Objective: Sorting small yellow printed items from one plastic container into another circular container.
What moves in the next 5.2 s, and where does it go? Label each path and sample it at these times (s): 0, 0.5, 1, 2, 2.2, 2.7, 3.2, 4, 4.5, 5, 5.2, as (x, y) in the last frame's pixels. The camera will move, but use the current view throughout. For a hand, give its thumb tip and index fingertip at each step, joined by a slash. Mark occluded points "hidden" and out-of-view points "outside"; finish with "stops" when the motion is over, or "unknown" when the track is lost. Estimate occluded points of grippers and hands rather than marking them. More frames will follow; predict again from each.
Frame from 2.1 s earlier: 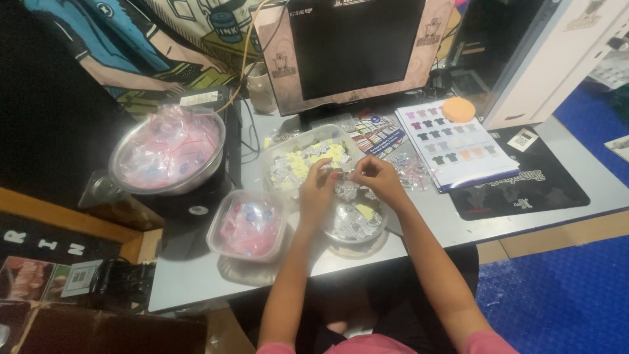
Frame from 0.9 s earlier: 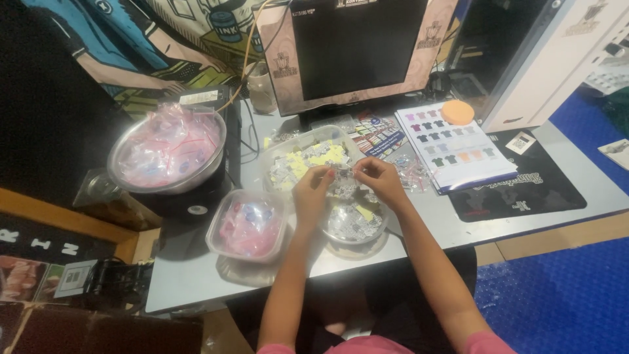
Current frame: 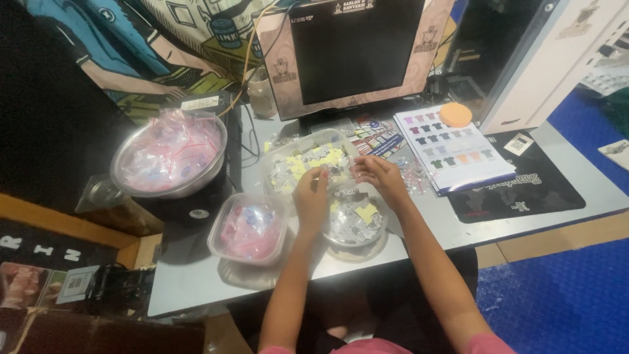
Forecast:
small clear zip bag of pieces: (341, 183) (346, 186) (353, 192) (358, 189) (358, 191) (362, 189) (364, 177) (389, 170) (396, 168) hidden hidden
left hand: (327, 172)/(325, 171) (335, 177)/(332, 170) (346, 184)/(343, 183) (354, 191)/(350, 188) (358, 193)/(355, 191) (361, 193)/(356, 187) (344, 179)/(337, 165) (348, 182)/(343, 172) stops
right hand: (363, 160)/(355, 159) (354, 181)/(357, 175) (357, 184)/(359, 179) (362, 178)/(362, 172) (359, 180)/(360, 176) (365, 175)/(364, 177) (378, 169)/(377, 168) (384, 179)/(391, 169) (403, 161)/(406, 158) (382, 172)/(399, 157) (375, 173)/(394, 163)

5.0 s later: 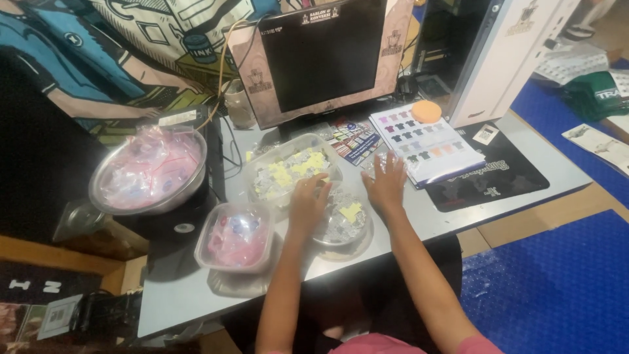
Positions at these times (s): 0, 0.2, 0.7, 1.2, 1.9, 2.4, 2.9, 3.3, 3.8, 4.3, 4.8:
left hand: (331, 185)/(327, 177) (332, 186)/(326, 178) (325, 183)/(320, 177) (287, 214)/(292, 213) (307, 213)/(306, 208) (333, 187)/(326, 195) (341, 197)/(331, 198) (340, 193)/(334, 194) (339, 196)/(335, 199) (323, 183)/(321, 169) (310, 181)/(308, 170)
right hand: (362, 173)/(377, 157) (356, 174)/(373, 163) (377, 171)/(382, 164) (351, 179)/(348, 186) (341, 185)/(344, 188) (336, 192)/(339, 187) (338, 193)/(338, 191) (340, 191)/(340, 188) (341, 191)/(346, 189) (343, 187)/(341, 184) (343, 187)/(343, 182)

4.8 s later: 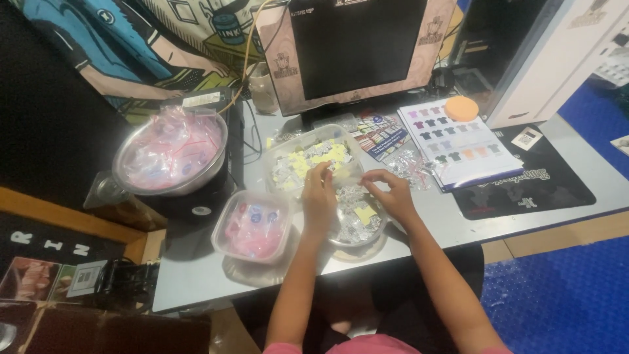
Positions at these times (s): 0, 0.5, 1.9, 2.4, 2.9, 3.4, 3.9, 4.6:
left hand: (327, 174)/(327, 162) (338, 176)/(334, 159) (366, 199)/(364, 181) (364, 191)/(366, 181) (334, 173)/(322, 160) (339, 174)/(326, 161) stops
right hand: (362, 183)/(362, 177) (363, 182)/(362, 177) (361, 186)/(363, 187) (360, 193)/(361, 177) (360, 209)/(361, 200) (363, 194)/(362, 188) (339, 232)/(340, 195) (344, 188)/(347, 175)

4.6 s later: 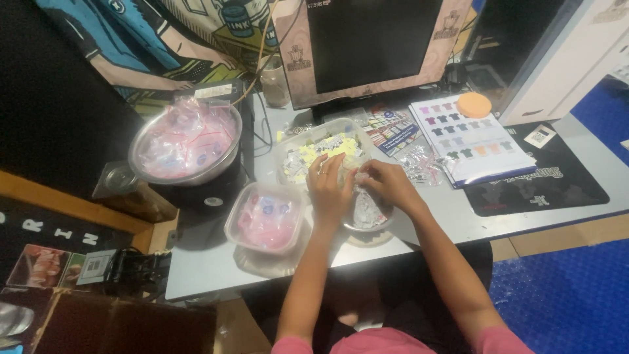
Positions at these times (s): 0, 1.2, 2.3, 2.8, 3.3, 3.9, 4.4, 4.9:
clump of gray-brown puzzle-like pieces: hidden hidden (377, 170) (377, 174) (384, 167) (376, 175) (368, 198) hidden
left hand: (357, 171)/(344, 156) (356, 169)/(342, 155) (356, 169)/(342, 155) (353, 168)/(338, 152) (351, 167)/(337, 152) (352, 167)/(337, 152) (353, 168)/(339, 153) (368, 178)/(359, 159)
right hand: (357, 182)/(360, 170) (361, 222)/(350, 184) (367, 166)/(386, 144) (366, 172)/(382, 157) (374, 155)/(391, 147) (366, 172)/(378, 159) (363, 182)/(365, 166) (377, 165)/(376, 161)

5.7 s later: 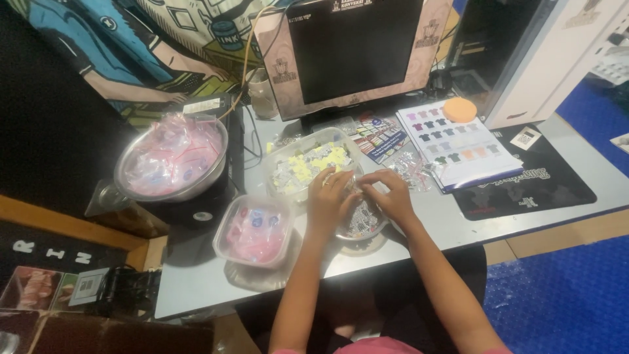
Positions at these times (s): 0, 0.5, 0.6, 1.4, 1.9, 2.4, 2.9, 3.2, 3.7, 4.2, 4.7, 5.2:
left hand: (361, 194)/(352, 173) (363, 195)/(357, 176) (361, 195)/(359, 177) (362, 194)/(363, 176) (367, 198)/(367, 182) (344, 181)/(328, 162) (346, 182)/(332, 165) (347, 184)/(334, 165) (357, 192)/(348, 170) (361, 192)/(355, 174) (362, 195)/(364, 179) (364, 196)/(361, 178)

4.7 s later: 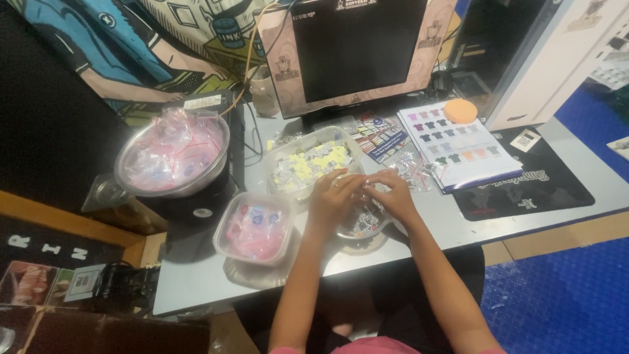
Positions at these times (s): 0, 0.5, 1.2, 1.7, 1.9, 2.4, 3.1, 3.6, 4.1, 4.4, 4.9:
left hand: (363, 194)/(365, 178) (365, 196)/(363, 177) (369, 201)/(363, 174) (345, 179)/(336, 164) (347, 179)/(338, 165) (351, 183)/(342, 169) (355, 185)/(349, 168) (371, 196)/(365, 174) (373, 200)/(367, 182) (355, 183)/(339, 163) (350, 185)/(337, 167)

